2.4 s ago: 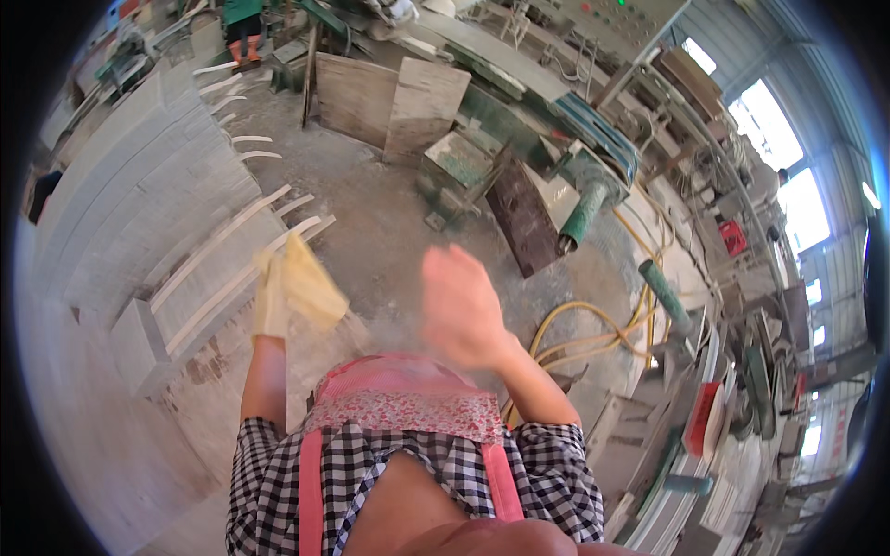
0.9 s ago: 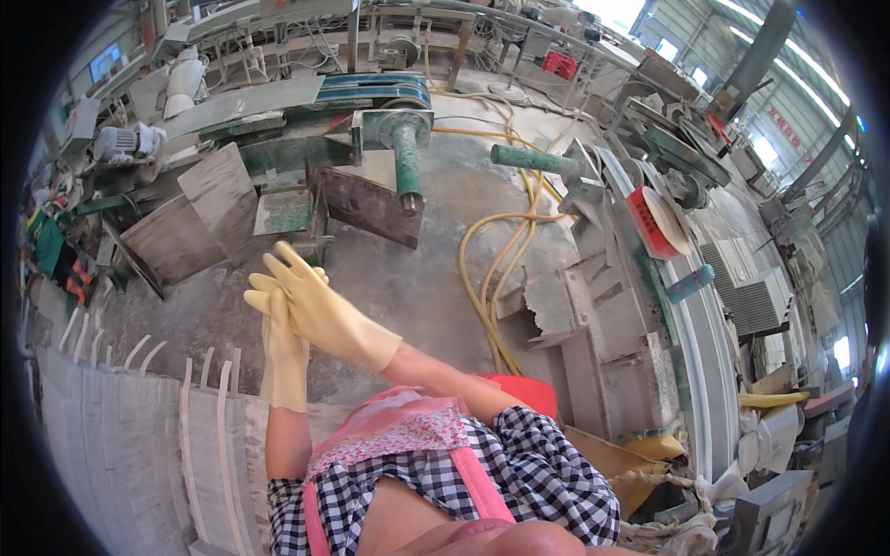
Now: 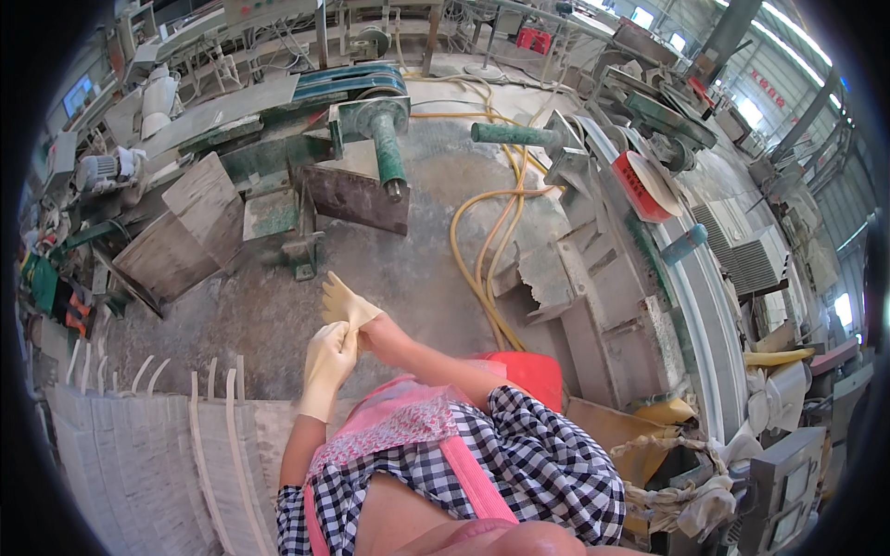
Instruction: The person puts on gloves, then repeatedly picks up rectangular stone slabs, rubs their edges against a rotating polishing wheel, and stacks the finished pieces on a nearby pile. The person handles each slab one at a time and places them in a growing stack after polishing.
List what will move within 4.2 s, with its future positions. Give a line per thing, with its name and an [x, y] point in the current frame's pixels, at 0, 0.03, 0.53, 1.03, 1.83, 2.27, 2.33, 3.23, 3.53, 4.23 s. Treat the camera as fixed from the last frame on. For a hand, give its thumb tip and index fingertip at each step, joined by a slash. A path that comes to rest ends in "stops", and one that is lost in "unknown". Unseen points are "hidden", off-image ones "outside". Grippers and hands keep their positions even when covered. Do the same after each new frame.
left hand: [354, 329]/[349, 340] [355, 331]/[350, 341] [365, 347]/[356, 359] [374, 360]/[369, 374] [372, 362]/[368, 373] [358, 339]/[366, 355] [356, 338]/[363, 353] [357, 314]/[350, 328] [350, 303]/[350, 317] [356, 325]/[363, 331]
right hand: [346, 322]/[337, 295] [346, 321]/[337, 294] [329, 351]/[296, 313] [321, 338]/[305, 297] [320, 332]/[299, 294] [345, 348]/[305, 335] [345, 342]/[304, 330] [292, 290]/[263, 235] [311, 296]/[292, 238] [370, 339]/[363, 330]

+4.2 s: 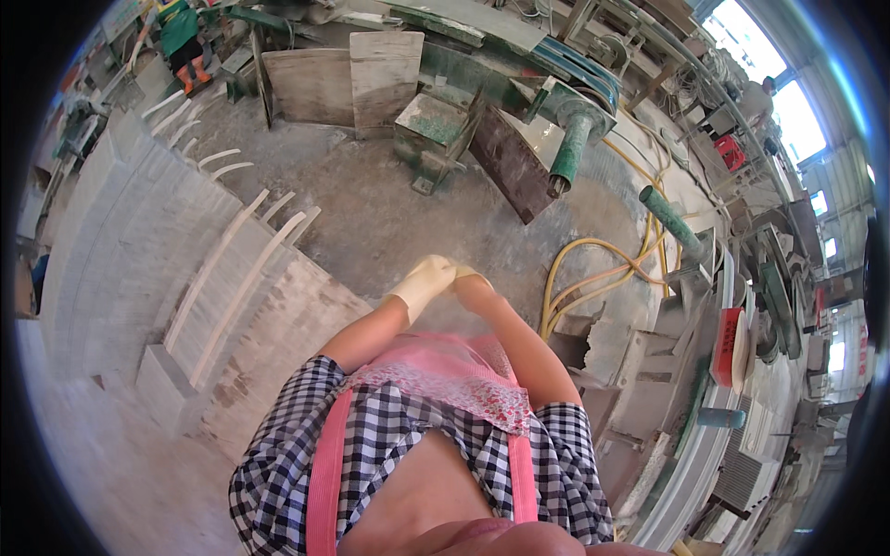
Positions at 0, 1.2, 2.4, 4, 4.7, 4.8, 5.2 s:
left hand: [454, 269]/[454, 278] [466, 286]/[448, 288] [423, 280]/[418, 293] [441, 303]/[434, 313] [404, 268]/[405, 281] stops
right hand: [451, 288]/[450, 276] [406, 230]/[392, 229] [409, 225]/[417, 198] [390, 261]/[383, 237] [351, 244]/[341, 237] stops

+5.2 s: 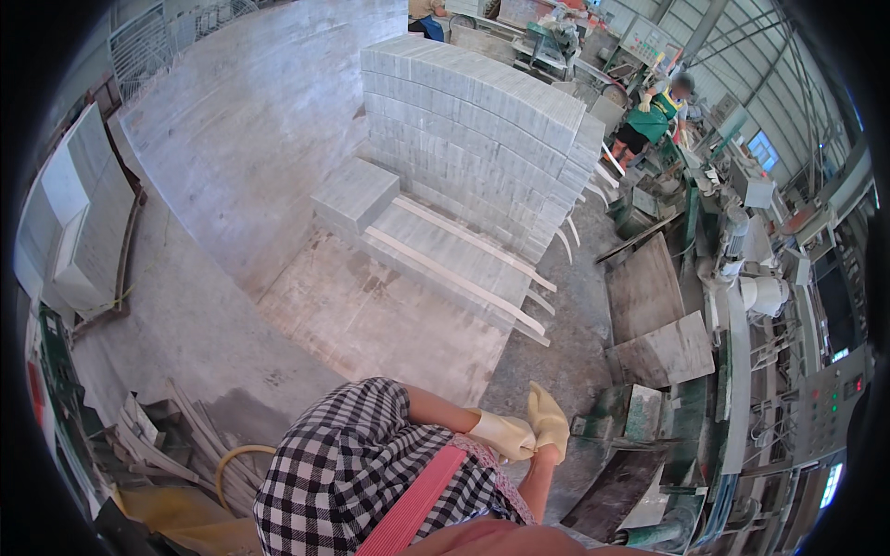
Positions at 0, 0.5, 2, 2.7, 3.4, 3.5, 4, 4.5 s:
left hand: [526, 452]/[512, 457] [522, 459]/[507, 460] [534, 459]/[532, 451] [551, 454]/[550, 452] [545, 470]/[536, 446] [536, 466]/[529, 448] [513, 466]/[505, 459] [528, 473]/[522, 469]
right hand: [533, 399]/[536, 384] [532, 403]/[549, 388] [517, 444]/[531, 427] [576, 400]/[593, 381] [599, 410]/[610, 396] [586, 410]/[597, 399] [557, 419]/[576, 397] [566, 414]/[592, 399]

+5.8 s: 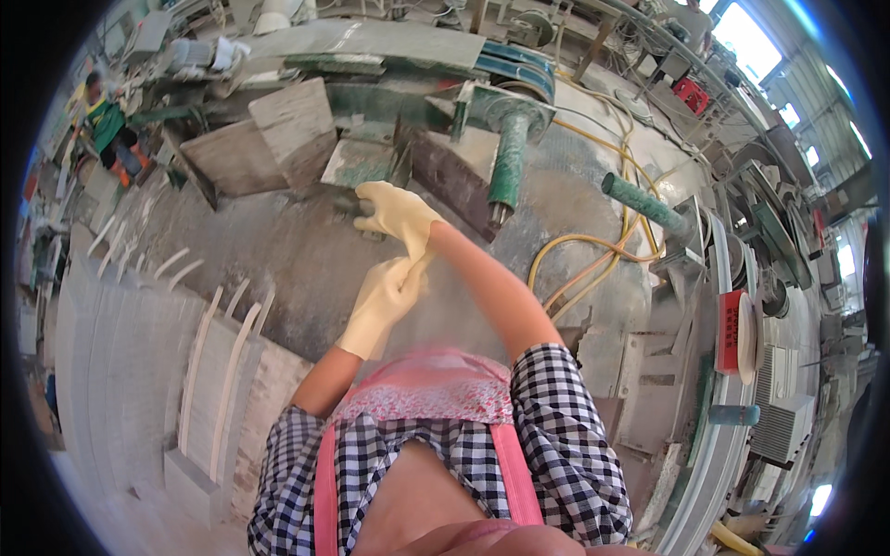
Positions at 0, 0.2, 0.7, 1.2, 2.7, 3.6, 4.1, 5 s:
left hand: [420, 266]/[417, 277] [433, 248]/[436, 254] [448, 204]/[440, 216] [435, 135]/[429, 146] [484, 108]/[477, 112] [506, 102]/[513, 103] [525, 105]/[530, 107] [490, 130]/[482, 143]
right hand: [366, 225]/[361, 195] [395, 192]/[390, 175] [406, 149]/[414, 126] [400, 104]/[410, 86] [460, 92]/[462, 88] [446, 103]/[443, 86] [467, 90]/[480, 63] [506, 82]/[502, 84]

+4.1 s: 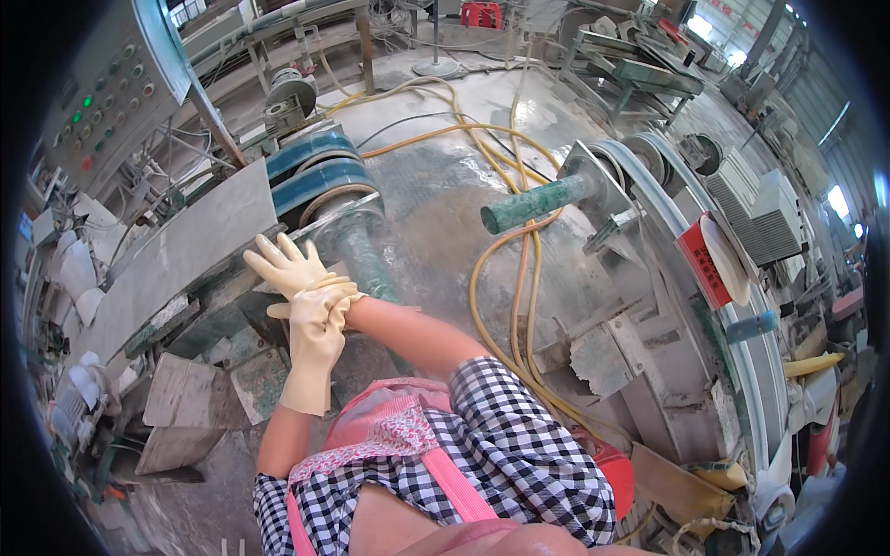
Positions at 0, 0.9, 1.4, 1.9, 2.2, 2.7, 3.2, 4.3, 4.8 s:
left hand: [347, 300]/[353, 294] [337, 325]/[343, 340] [340, 331]/[352, 346] [327, 320]/[333, 336] [297, 327]/[302, 345] [270, 336]/[280, 353] [252, 291]/[264, 302] [227, 266]/[216, 254] [219, 257]/[218, 257]
right hand: [276, 306]/[257, 264] [302, 253]/[300, 243] [297, 261]/[295, 251] [282, 283]/[294, 252] [251, 298]/[260, 260] [247, 357]/[246, 340] [250, 269]/[253, 272] [253, 193]/[262, 172] [266, 192]/[266, 185]

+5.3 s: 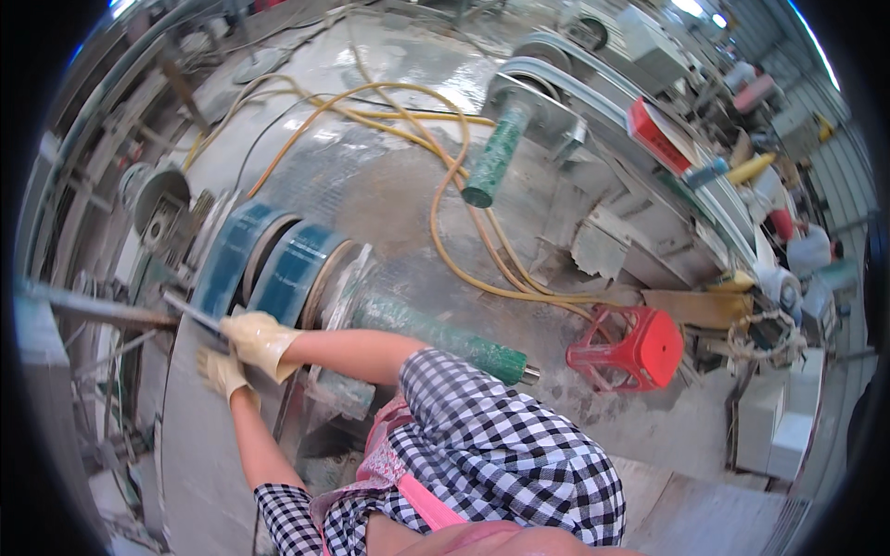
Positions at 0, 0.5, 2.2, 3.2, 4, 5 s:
gray rectangular stone slab: [202, 318] [204, 309] [188, 359] stops
gray rectangular stone slab: hidden hidden [223, 394] [185, 366] stops
gray rectangular stone slab: hidden hidden hidden [172, 478] [172, 478] [200, 418]
left hand: [230, 341]/[198, 346] [217, 334]/[195, 333] [199, 398]/[197, 388] [214, 403]/[192, 406] [212, 425]/[188, 429] [192, 390]/[195, 382]
right hand: [239, 346]/[236, 339] [240, 337]/[237, 329] [228, 366]/[222, 355] [225, 360]/[214, 348] [222, 374]/[213, 347] [220, 371]/[214, 342]

